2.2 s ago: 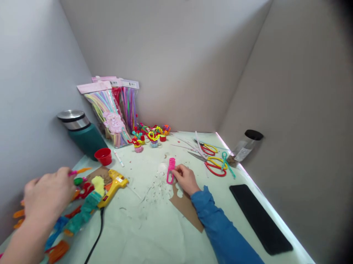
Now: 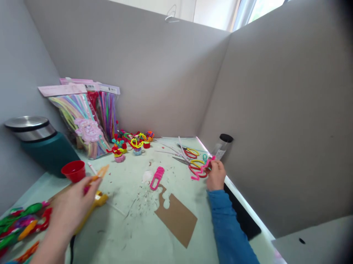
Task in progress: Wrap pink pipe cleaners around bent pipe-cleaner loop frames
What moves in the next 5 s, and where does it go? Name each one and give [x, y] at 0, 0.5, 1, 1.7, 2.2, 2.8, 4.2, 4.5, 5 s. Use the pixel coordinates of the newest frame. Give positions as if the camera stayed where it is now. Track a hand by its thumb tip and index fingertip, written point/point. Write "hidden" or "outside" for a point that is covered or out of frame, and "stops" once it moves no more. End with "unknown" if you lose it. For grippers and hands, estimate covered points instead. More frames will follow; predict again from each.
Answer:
orange pipe-cleaner loop frame with pink wrap: [93, 180] [103, 189] stops
long pink pipe cleaner: [204, 168] [168, 169] [183, 175] [187, 194] [183, 198] [185, 195] [195, 195] [194, 197] [193, 190]
left hand: [107, 179]/[103, 180] [170, 176]/[168, 176] [179, 183]/[179, 190] [163, 169]/[164, 168] [162, 171]/[161, 174] [155, 166]/[154, 168] [157, 169]/[158, 171] [160, 170]/[160, 168] [162, 181]/[163, 183]
right hand: [211, 161]/[210, 162] [170, 168]/[172, 170] [192, 158]/[193, 163] [177, 162]/[175, 167] [166, 173]/[168, 181] [168, 176]/[172, 183] [169, 168]/[167, 175] stops

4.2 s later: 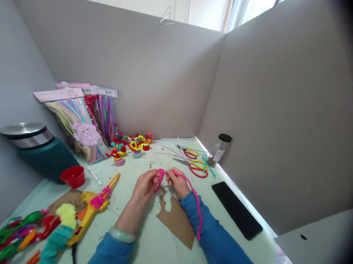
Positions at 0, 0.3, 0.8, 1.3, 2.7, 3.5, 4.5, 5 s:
long pink pipe cleaner: [196, 197] [196, 198] [195, 191] [198, 184] [183, 159] [188, 161] [187, 164] [188, 159]
left hand: [158, 171]/[159, 173] [160, 172]/[160, 170] [163, 184]/[164, 185] [164, 177]/[165, 184] [167, 180]/[166, 187] [164, 180]/[165, 179] [165, 183]/[163, 189] [168, 181]/[168, 185]
right hand: [169, 170]/[168, 177] [168, 172]/[168, 177] [170, 171]/[169, 178] [173, 169]/[171, 177] [168, 172]/[168, 176] [171, 170]/[172, 176] [165, 177]/[167, 184] [170, 172]/[170, 177]

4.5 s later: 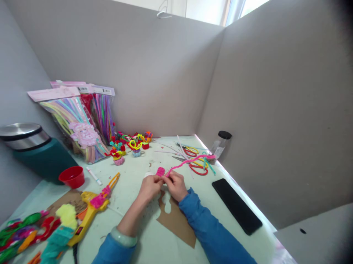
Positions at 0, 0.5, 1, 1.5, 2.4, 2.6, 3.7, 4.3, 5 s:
long pink pipe cleaner: [186, 162] [188, 157] [174, 163] [167, 177] [161, 196] [160, 202] [154, 213] [152, 219] [155, 221]
left hand: [166, 181]/[164, 187] [168, 180]/[168, 184] [171, 181]/[171, 185] [169, 180]/[170, 184] [171, 179]/[175, 182] [171, 177]/[171, 185] [171, 178]/[172, 181] [166, 176]/[166, 181] [161, 175]/[162, 178]
right hand: [165, 176]/[167, 182] [170, 170]/[170, 175] [170, 170]/[171, 171] [168, 170]/[168, 173] [172, 169]/[173, 171] [168, 172]/[170, 172] [170, 171]/[169, 173] [166, 173]/[166, 173] [166, 173]/[165, 175]

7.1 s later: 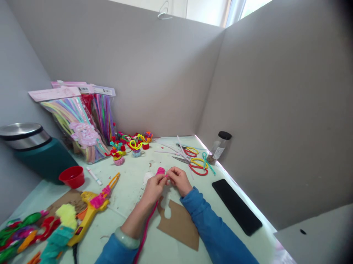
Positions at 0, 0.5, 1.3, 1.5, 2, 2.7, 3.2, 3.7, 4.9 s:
pink pipe-cleaner loop frame, partly wrapped: [161, 172] [161, 172] [161, 172] [161, 172] [161, 172] [161, 172] [161, 172] [161, 172] [159, 179]
long pink pipe cleaner: [148, 221] [146, 217] [146, 218] [144, 217] [151, 222] [155, 207] [172, 178] [180, 174] [185, 186]
left hand: [167, 178]/[169, 184] [168, 181]/[170, 184] [170, 179]/[172, 184] [170, 181]/[171, 188] [170, 176]/[170, 181] [172, 178]/[176, 184] [171, 181]/[174, 189] [173, 182]/[176, 191] [155, 181]/[154, 182]
right hand: [168, 172]/[168, 175] [169, 172]/[169, 176] [171, 171]/[171, 176] [173, 173]/[171, 179] [168, 174]/[168, 175] [178, 164]/[177, 171] [197, 158]/[193, 162] [188, 161]/[183, 168] [177, 167]/[176, 173]

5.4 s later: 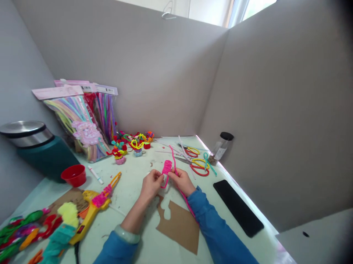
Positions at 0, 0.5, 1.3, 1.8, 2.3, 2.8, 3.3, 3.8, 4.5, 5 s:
pink pipe-cleaner loop frame, partly wrapped: [166, 173] [164, 175] [160, 175] [157, 170] [155, 167] [164, 172] [165, 173] [164, 171] [163, 168] [165, 169]
long pink pipe cleaner: [180, 188] [179, 187] [192, 162] [190, 182] [195, 181] [192, 181] [192, 181] [191, 182] [202, 192] [199, 169]
left hand: [165, 176]/[162, 178] [165, 172]/[163, 180] [164, 173]/[162, 181] [159, 169]/[159, 178] [156, 167]/[157, 175] [165, 174]/[165, 180] [165, 173]/[166, 178] [163, 171]/[164, 180] stops
right hand: [170, 173]/[171, 176] [175, 168]/[171, 174] [186, 161]/[183, 162] [165, 182]/[167, 180] [176, 173]/[174, 175] [171, 174]/[169, 175] [169, 175]/[168, 177] [171, 172]/[167, 174] [169, 172]/[167, 169] [172, 169]/[170, 170]

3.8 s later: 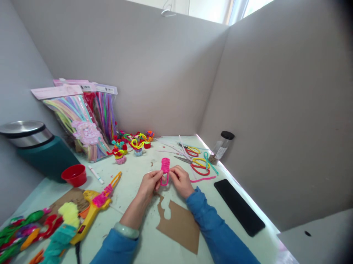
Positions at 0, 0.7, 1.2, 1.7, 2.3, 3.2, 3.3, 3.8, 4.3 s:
pink pipe-cleaner loop frame, partly wrapped: [165, 171] [163, 167] [166, 169] [166, 170] [170, 178] [167, 171] stops
long pink pipe cleaner: [191, 181] [203, 192] [199, 168] [193, 161] [170, 157] [143, 167] [143, 166] [143, 168] [134, 167]
left hand: [163, 171]/[165, 179] [161, 169]/[165, 175] [164, 170]/[168, 176] [164, 171]/[167, 178] [167, 177]/[169, 186] [166, 172]/[167, 174] stops
right hand: [171, 172]/[168, 174] [170, 172]/[167, 169] [172, 168]/[171, 169] [172, 169]/[172, 171] [173, 172]/[168, 182] [168, 173]/[166, 175] stops

